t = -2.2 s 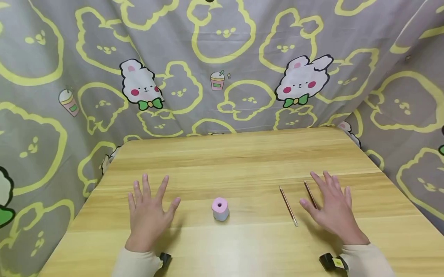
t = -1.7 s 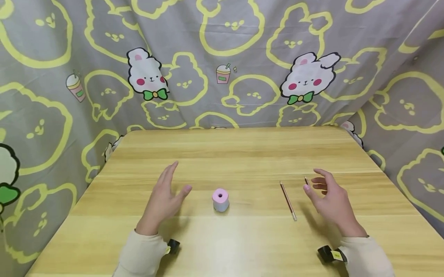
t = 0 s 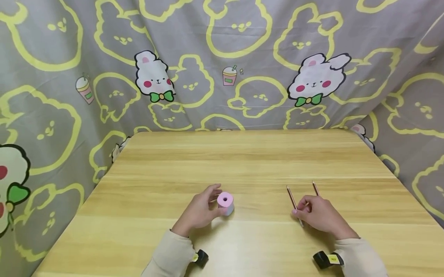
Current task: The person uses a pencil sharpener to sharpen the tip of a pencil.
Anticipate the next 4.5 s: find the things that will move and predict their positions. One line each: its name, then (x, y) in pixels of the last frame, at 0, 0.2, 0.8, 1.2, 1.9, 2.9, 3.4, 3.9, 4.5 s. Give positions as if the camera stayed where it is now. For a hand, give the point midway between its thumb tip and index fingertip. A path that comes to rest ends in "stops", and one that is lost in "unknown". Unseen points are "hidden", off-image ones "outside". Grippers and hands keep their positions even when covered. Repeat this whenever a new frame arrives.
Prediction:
red striped pencil: (295, 206) (295, 206) (292, 204) (292, 203) (294, 188) (287, 190) (279, 197) (274, 201) (271, 205)
left hand: (224, 199) (226, 199) (228, 202) (229, 202) (224, 197) (230, 197) (233, 199) (237, 201) (240, 204)
right hand: (297, 214) (297, 215) (298, 218) (299, 217) (299, 196) (297, 197) (289, 200) (283, 205) (282, 207)

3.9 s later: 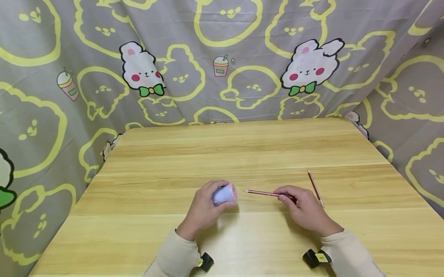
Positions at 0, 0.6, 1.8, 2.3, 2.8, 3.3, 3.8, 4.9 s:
pink and blue pencil sharpener: (225, 195) (229, 197) (234, 203) stops
red striped pencil: (268, 194) (266, 198) (264, 200) stops
left hand: (231, 195) (234, 198) (240, 204) stops

